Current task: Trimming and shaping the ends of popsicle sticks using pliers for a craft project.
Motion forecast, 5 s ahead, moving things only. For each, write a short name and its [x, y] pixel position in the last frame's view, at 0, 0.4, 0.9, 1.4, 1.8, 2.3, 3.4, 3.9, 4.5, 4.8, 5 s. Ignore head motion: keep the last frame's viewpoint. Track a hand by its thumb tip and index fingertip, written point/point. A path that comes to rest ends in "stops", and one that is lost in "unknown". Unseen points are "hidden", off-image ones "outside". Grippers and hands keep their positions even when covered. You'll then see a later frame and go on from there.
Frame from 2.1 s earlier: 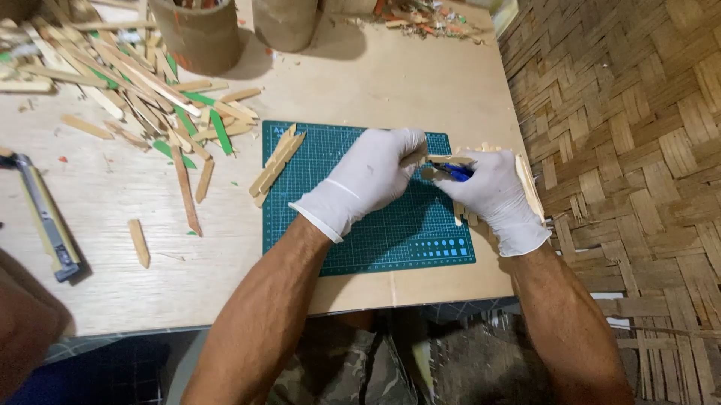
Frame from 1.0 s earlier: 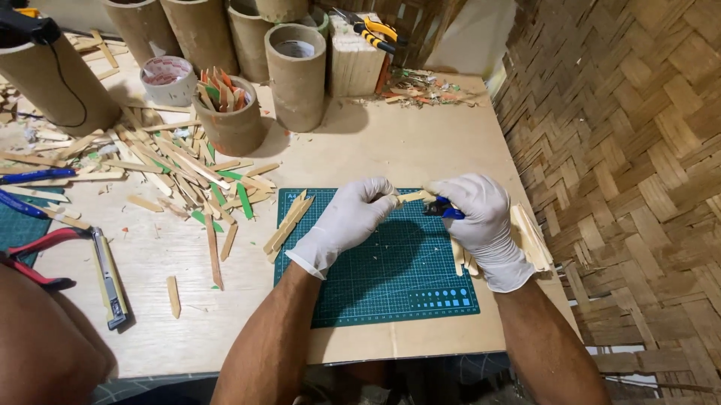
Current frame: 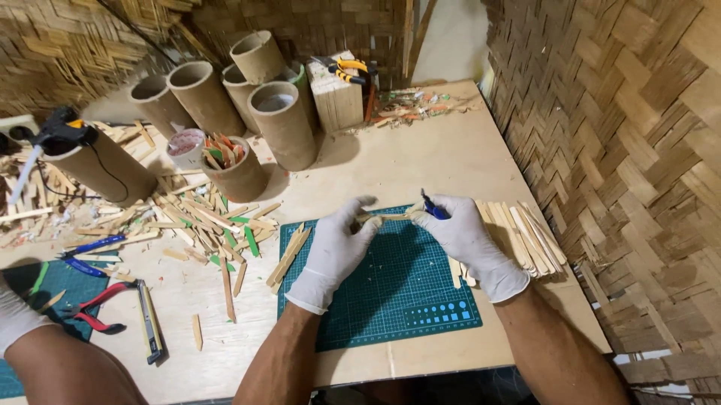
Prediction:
blue-handled cutting pliers: [434, 208] [431, 206] [427, 216] [438, 214] [425, 236] [412, 267] [402, 285] [431, 225] [410, 231] [410, 229] [412, 225]
pointed wooden popsicle stick: [392, 216] [383, 203] [370, 203] [381, 194] [369, 209] [368, 216] [371, 258] [379, 220] [384, 208] stops
pointed wooden popsicle stick: [392, 216] [383, 203] [370, 203] [381, 194] [369, 210] [368, 216] [371, 258] [379, 220] [384, 208] stops
left hand: [377, 224]/[376, 203] [409, 220]/[401, 213] [394, 212]/[386, 216] [401, 219]/[394, 210] [386, 215]/[385, 210] [379, 216]/[381, 209] [371, 248]/[377, 264] [380, 224]/[379, 240] [380, 215]/[387, 228] [380, 214]/[389, 223] [381, 213]/[389, 218]
right hand: [407, 214]/[410, 208] [401, 210]/[410, 215] [392, 214]/[399, 211] [403, 209]/[409, 201] [395, 218]/[399, 215] [404, 234]/[399, 230] [390, 258]/[379, 249] [411, 214]/[412, 198] [397, 231]/[394, 228] [399, 231]/[396, 223] [406, 227]/[402, 214]

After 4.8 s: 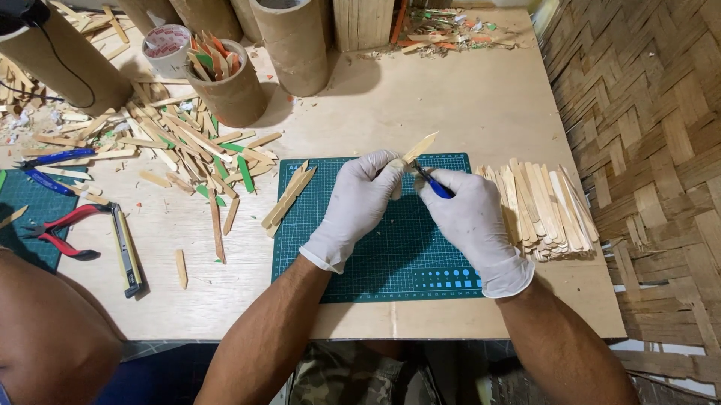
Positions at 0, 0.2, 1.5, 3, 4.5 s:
blue-handled cutting pliers: [435, 185] [439, 180] [434, 181] [432, 183] [498, 161]
pointed wooden popsicle stick: [410, 155] [412, 152] [408, 153] [416, 154] [438, 175]
pointed wooden popsicle stick: [410, 155] [412, 152] [408, 153] [416, 154] [438, 175]
left hand: [404, 163]/[413, 175] [405, 161]/[414, 168] [402, 160]/[412, 166] [406, 166]/[416, 173] [430, 187]/[431, 197]
right hand: [422, 185]/[419, 175] [431, 181]/[429, 165] [428, 183]/[433, 166] [419, 176]/[432, 200] [452, 160]/[455, 157]

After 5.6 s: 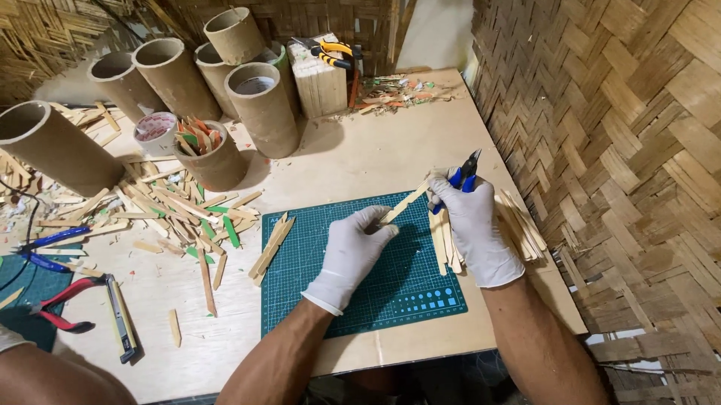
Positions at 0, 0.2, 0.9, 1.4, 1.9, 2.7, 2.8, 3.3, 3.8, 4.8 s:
blue-handled cutting pliers: [463, 175] [461, 177] [438, 196] [431, 195] [395, 216] [397, 208] [401, 205] [408, 199] [411, 199] [487, 353]
pointed wooden popsicle stick: [404, 204] [403, 205] [406, 207] [389, 214] [362, 195] [359, 196] [363, 194] [373, 184] [335, 188] [268, 251]
pointed wooden popsicle stick: [404, 204] [403, 205] [406, 207] [389, 214] [361, 195] [359, 196] [362, 194] [372, 184] [335, 189] [260, 233]
left hand: [395, 229]/[391, 211] [392, 227]/[387, 210] [396, 228]/[394, 208] [389, 214]/[386, 204] [364, 195]/[367, 198] [359, 194]/[360, 193] [365, 195]/[364, 186] [386, 202]/[379, 193] [343, 204]/[343, 196] [263, 255]/[259, 248]
right hand: [427, 174]/[431, 177] [425, 176]/[429, 179] [404, 193]/[409, 192] [395, 194]/[399, 191] [373, 217]/[384, 204] [370, 220]/[373, 212] [372, 215]/[378, 211] [375, 207]/[382, 208] [377, 197]/[388, 203] [487, 339]/[463, 326]

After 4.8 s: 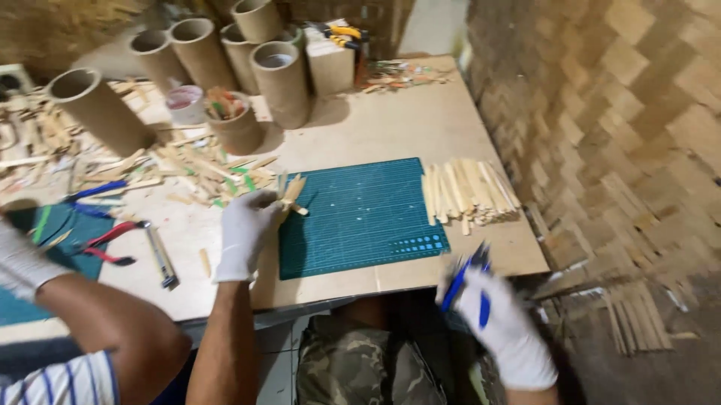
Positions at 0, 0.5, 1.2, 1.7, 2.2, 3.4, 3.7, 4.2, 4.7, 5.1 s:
blue-handled cutting pliers: [469, 281] [449, 379] [463, 160] [442, 151] [442, 112] [384, 139] [386, 141] [389, 138] [384, 154] [385, 143]
pointed wooden popsicle stick: [282, 187] [309, 138] [339, 155] [352, 164] [357, 165] [363, 172] [363, 175] [362, 161] stops
round-ended wooden popsicle stick: hidden hidden hidden hidden [439, 161] [381, 149] [370, 146] [371, 145] [366, 153] [362, 160]
left hand: [284, 204]/[280, 200] [314, 146]/[320, 131] [351, 162]/[350, 169] [361, 158]/[364, 159] [360, 161]/[364, 155] [365, 165]/[364, 159] [366, 166]/[362, 158] [365, 163]/[365, 170] [359, 167]/[358, 171] [367, 169]/[364, 171]
right hand: [469, 269]/[450, 262] [441, 366]/[426, 370] [452, 180]/[451, 169] [451, 162]/[447, 164] [429, 138]/[430, 135] [364, 148]/[369, 132] [368, 148]/[372, 135] [371, 144]/[374, 132] [389, 131]/[371, 136] [352, 159]/[368, 141]

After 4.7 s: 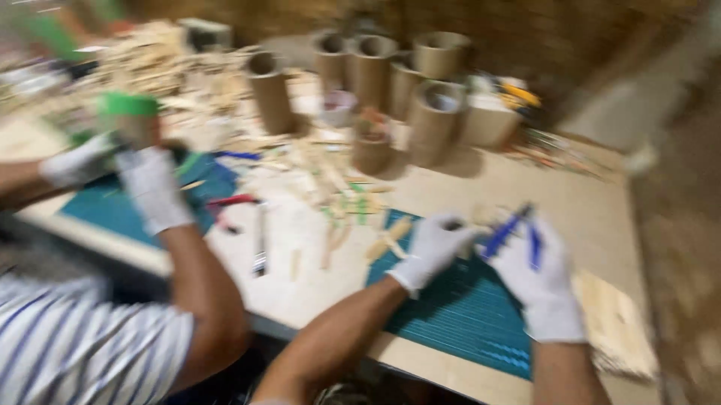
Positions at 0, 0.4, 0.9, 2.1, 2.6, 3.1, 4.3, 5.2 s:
blue-handled cutting pliers: [516, 233] [524, 223] [514, 225] [508, 225] [494, 232] [498, 230] [516, 220] [534, 223]
pointed wooden popsicle stick: [482, 226] [480, 226] [482, 228] [473, 234] [459, 202] [461, 206] [466, 203] [475, 203]
round-ended wooden popsicle stick: [491, 219] [485, 227] [488, 225] [477, 231] [459, 202] [461, 206] [468, 204] [477, 205]
left hand: [480, 233]/[476, 236] [484, 236]/[480, 236] [483, 242]/[481, 242] [479, 243]/[479, 243] [468, 204]/[461, 211] [463, 208]/[462, 212] [439, 180]/[440, 177] [443, 184]/[445, 173]
right hand: [534, 212]/[509, 208] [478, 224]/[504, 212] [488, 223]/[503, 219] [488, 226]/[496, 217] [475, 227]/[488, 217] [477, 228]/[496, 216] [489, 219]/[494, 217] [502, 220]/[507, 229]

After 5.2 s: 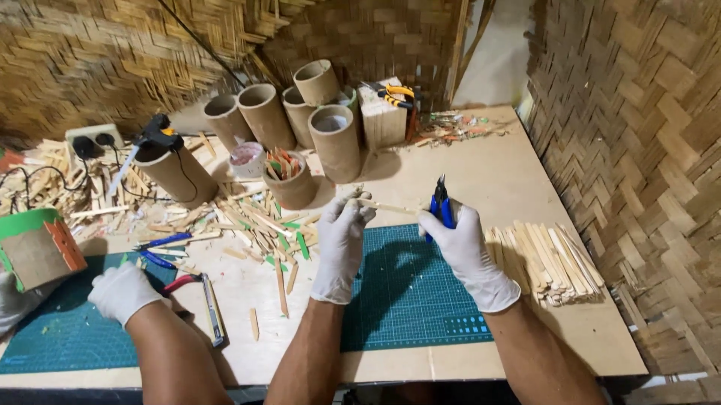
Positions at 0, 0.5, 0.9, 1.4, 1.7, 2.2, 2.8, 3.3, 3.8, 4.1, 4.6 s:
blue-handled cutting pliers: [440, 206] [443, 205] [451, 205] [445, 214] [443, 205] [411, 235] stops
pointed wooden popsicle stick: [389, 207] [395, 210] [406, 218] [415, 235] [396, 206] [387, 200] [392, 202] stops
round-ended wooden popsicle stick: [391, 208] [397, 210] [407, 218] [416, 234] [398, 203] [389, 197] [395, 198] stops
left hand: [356, 199]/[356, 189] [375, 204]/[369, 207] [383, 212]/[382, 200] [402, 241]/[402, 242] [392, 220]/[388, 225] [389, 210]/[388, 220] [392, 214]/[392, 221] stops
right hand: [414, 214]/[421, 220] [419, 215]/[425, 218] [427, 219]/[437, 225] [432, 230]/[442, 235] [420, 210]/[423, 221] [398, 238]/[400, 240] [401, 238]/[406, 241] [396, 238]/[404, 244] [394, 237]/[405, 241] [395, 231]/[405, 238] [393, 235]/[413, 248]

